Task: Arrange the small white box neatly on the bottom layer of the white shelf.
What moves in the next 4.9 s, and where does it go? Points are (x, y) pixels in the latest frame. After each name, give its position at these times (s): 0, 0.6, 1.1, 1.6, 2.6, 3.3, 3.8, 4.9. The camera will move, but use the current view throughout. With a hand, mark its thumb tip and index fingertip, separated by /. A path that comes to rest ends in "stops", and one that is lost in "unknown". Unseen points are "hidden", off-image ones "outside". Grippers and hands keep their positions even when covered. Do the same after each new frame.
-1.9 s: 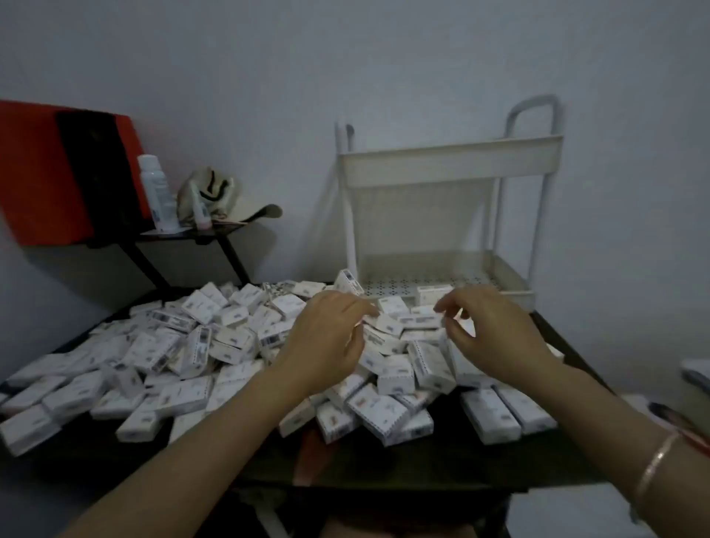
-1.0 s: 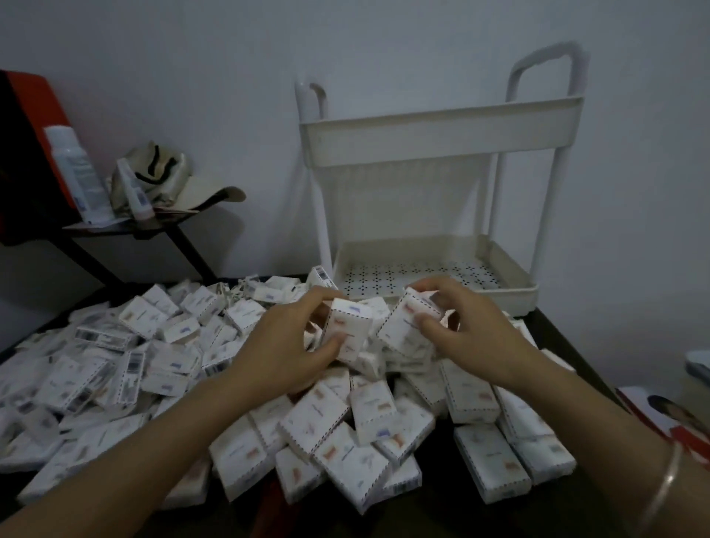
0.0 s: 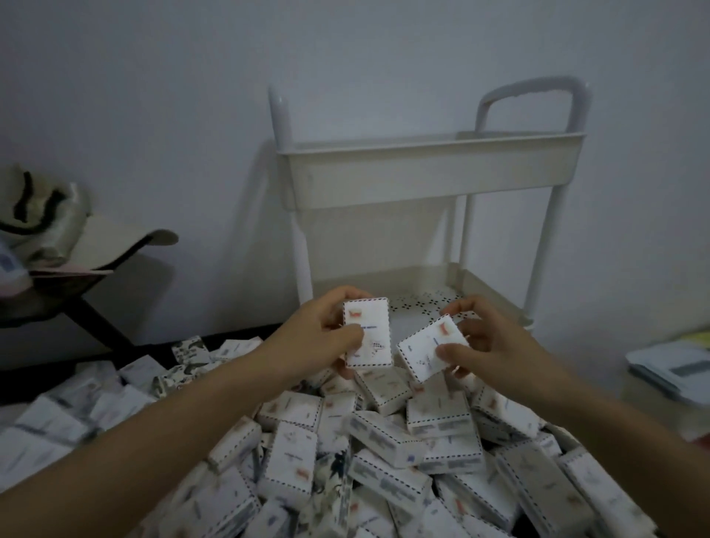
small white box: (368, 332) (371, 298) (362, 346) (341, 353) hidden hidden (341, 357) (341, 357)
small white box: (433, 347) (408, 293) (381, 313) (350, 330) (343, 341) stops
small white box: hidden (383, 387) (383, 387) (383, 387) (385, 386) (375, 381) (347, 306) (347, 290)
small white box: hidden (431, 359) (431, 359) (431, 359) (431, 359) (439, 335) (381, 316) (355, 313)
left hand: (357, 335)/(379, 304) (368, 294)/(376, 272) (348, 339)/(357, 326) (321, 326)/(344, 320) (396, 405)/(376, 357) (374, 385)/(370, 352) (339, 305)/(336, 285) (334, 295)/(336, 282)
right hand: (437, 348)/(440, 319) (403, 284)/(405, 270) (372, 326)/(373, 308) (338, 341)/(339, 330) (435, 337)/(422, 327) (442, 325)/(428, 315) (380, 301)/(383, 319) (356, 298)/(341, 313)

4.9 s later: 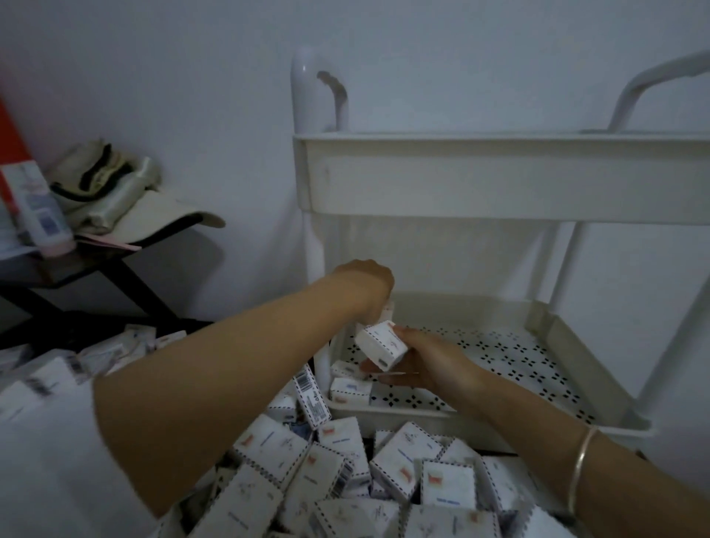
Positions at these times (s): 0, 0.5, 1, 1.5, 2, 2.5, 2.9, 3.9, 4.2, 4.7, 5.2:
small white box: (385, 312) (358, 360) (360, 364) (355, 366) (348, 365) stops
small white box: (382, 345) (391, 347) (380, 344) (376, 349) (357, 354) (347, 354) stops
small white box: outside outside outside outside outside outside outside outside (452, 505) (438, 310) (401, 301)
small white box: hidden hidden hidden hidden hidden hidden hidden outside outside (548, 445) (492, 365)
left hand: (368, 315)/(376, 299) (350, 352)/(364, 335) (345, 379)/(342, 351) (351, 381)/(356, 346) (341, 358)/(313, 368) (305, 351)/(305, 353) (345, 373)/(363, 360) outside/(493, 499) (470, 533)/(496, 440) (459, 334)/(438, 277) (391, 300)/(398, 290)
right hand: (391, 326)/(371, 338) (400, 328)/(382, 337) (369, 343)/(380, 333) (361, 349)/(359, 342) (357, 357)/(347, 355) (360, 362)/(358, 366) (381, 351)/(393, 325) outside/(523, 497) outside/(514, 485) (476, 447)/(499, 375) (453, 339)/(485, 368)

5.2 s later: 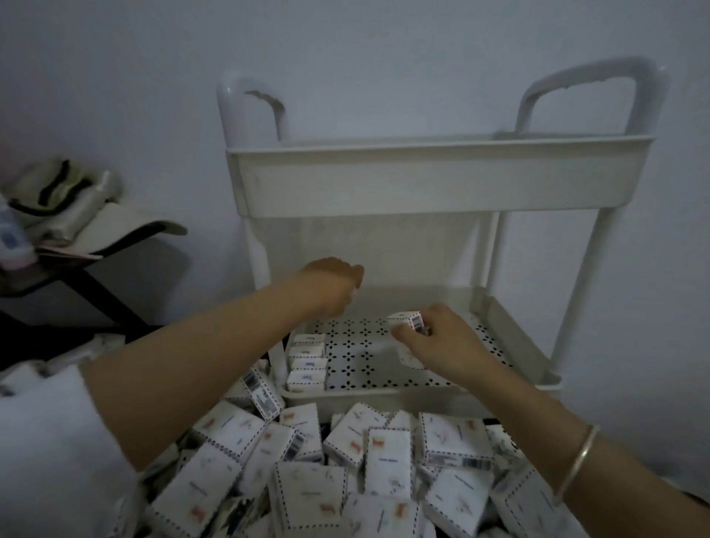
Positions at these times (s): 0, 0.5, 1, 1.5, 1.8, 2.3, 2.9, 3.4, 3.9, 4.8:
small white box: (353, 293) (332, 338) (324, 336) (317, 334) stops
small white box: (408, 336) (387, 329) (348, 305) (326, 317) (313, 324) stops
small white box: (262, 393) (262, 393) (262, 393) (262, 393) (262, 393) (250, 382) (209, 429) (196, 425) (348, 314) hidden
small white box: (270, 457) (270, 457) (270, 457) (270, 457) (270, 457) (270, 457) (257, 463) (289, 421) (379, 364) (371, 310)
left hand: (344, 293)/(352, 283) (319, 330)/(334, 313) (316, 325)/(316, 320) (295, 318)/(317, 321) (236, 370)/(277, 360) (233, 371)/(258, 357) (191, 407)/(228, 401) (213, 402)/(230, 387) (340, 309)/(353, 291) (318, 304)/(320, 301)
right hand: (394, 322)/(419, 344) (380, 316)/(386, 305) (334, 305)/(345, 300) (322, 314)/(315, 325) (330, 316)/(320, 323) (322, 314)/(322, 308) (263, 440)/(281, 409) (298, 415)/(302, 389) (379, 355)/(381, 334) (372, 310)/(373, 292)

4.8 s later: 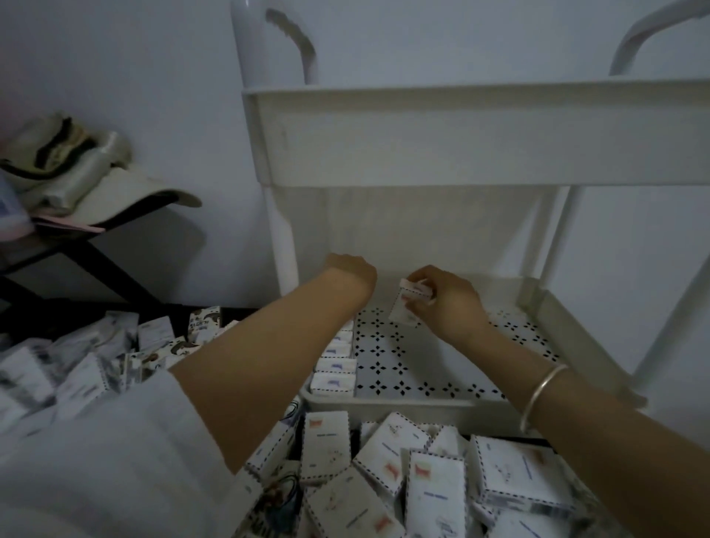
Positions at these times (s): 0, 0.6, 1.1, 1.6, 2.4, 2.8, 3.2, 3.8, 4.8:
small white box: (409, 302) (370, 297) (341, 294) stops
small white box: (353, 508) (353, 508) (353, 508) (363, 523) (369, 480) (379, 369) (397, 328) (386, 264) hidden
small white box: (435, 494) (435, 494) (435, 494) (435, 494) (428, 460) (441, 399) (434, 352) (422, 314) (419, 295)

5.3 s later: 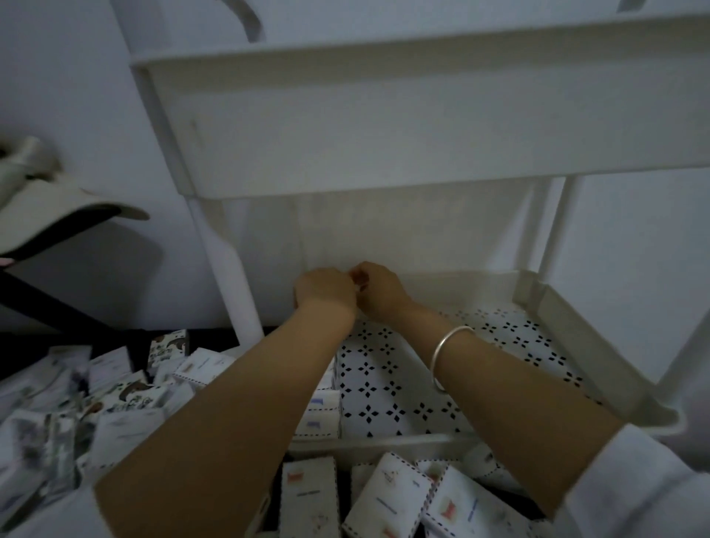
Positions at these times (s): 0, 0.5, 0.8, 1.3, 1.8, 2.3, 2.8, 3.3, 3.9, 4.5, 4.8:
small white box: (361, 286) (328, 289) stops
small white box: (388, 498) (388, 498) (388, 498) (403, 496) (375, 453) (375, 295) (355, 259) (348, 274) (347, 274) hidden hidden
small white box: (472, 508) (472, 508) (472, 508) (472, 508) (441, 485) (427, 353) (368, 319) (365, 328) (364, 330) (368, 333) (389, 336)
left hand: (333, 302)/(326, 296) (365, 358)/(369, 351) (401, 477)/(388, 422) outside/(377, 475) (374, 452)/(364, 392) (359, 283)/(370, 251) (343, 231)/(363, 234) (335, 247)/(340, 235) (331, 249)/(339, 240) (332, 271)/(334, 268) (330, 290)/(329, 290)
right hand: (350, 290)/(350, 283) (356, 300)/(345, 280) (402, 311)/(369, 310) (454, 472)/(420, 439) (420, 534)/(421, 443) (410, 336)/(417, 306) (349, 300)/(347, 297) (347, 313)/(347, 309) (349, 317)/(338, 312) (347, 306)/(336, 300) (372, 305)/(375, 317)

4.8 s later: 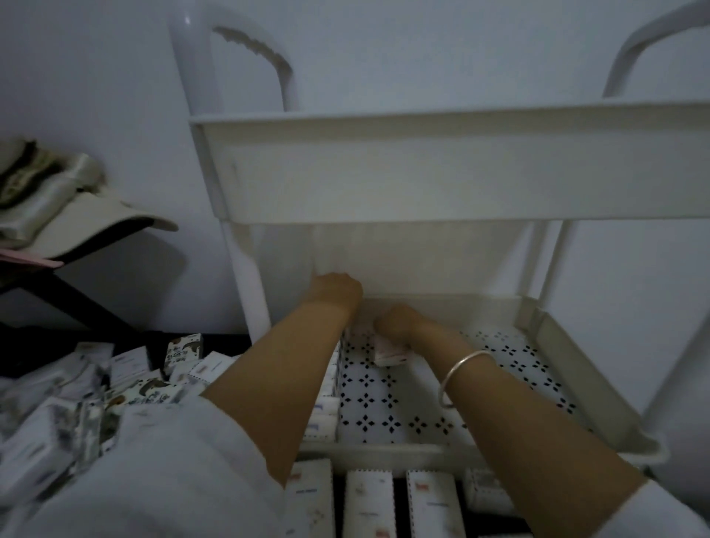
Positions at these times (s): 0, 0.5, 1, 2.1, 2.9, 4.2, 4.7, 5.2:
small white box: (390, 351) (366, 418) (357, 433) stops
small white box: hidden outside outside (352, 487) (395, 356) (352, 419) stops
small white box: outside outside outside outside (449, 380) (344, 405) stops
left hand: (337, 304)/(336, 303) (353, 333)/(382, 320) outside (342, 467)/(376, 472) (397, 363)/(391, 352) outside/(364, 526) outside outside
right hand: (376, 320)/(377, 331) (359, 432)/(355, 409) (381, 458)/(361, 435) (402, 490)/(409, 517) (445, 358)/(455, 360) (361, 380)/(370, 349) (532, 502)/(513, 482) outside/(507, 520)

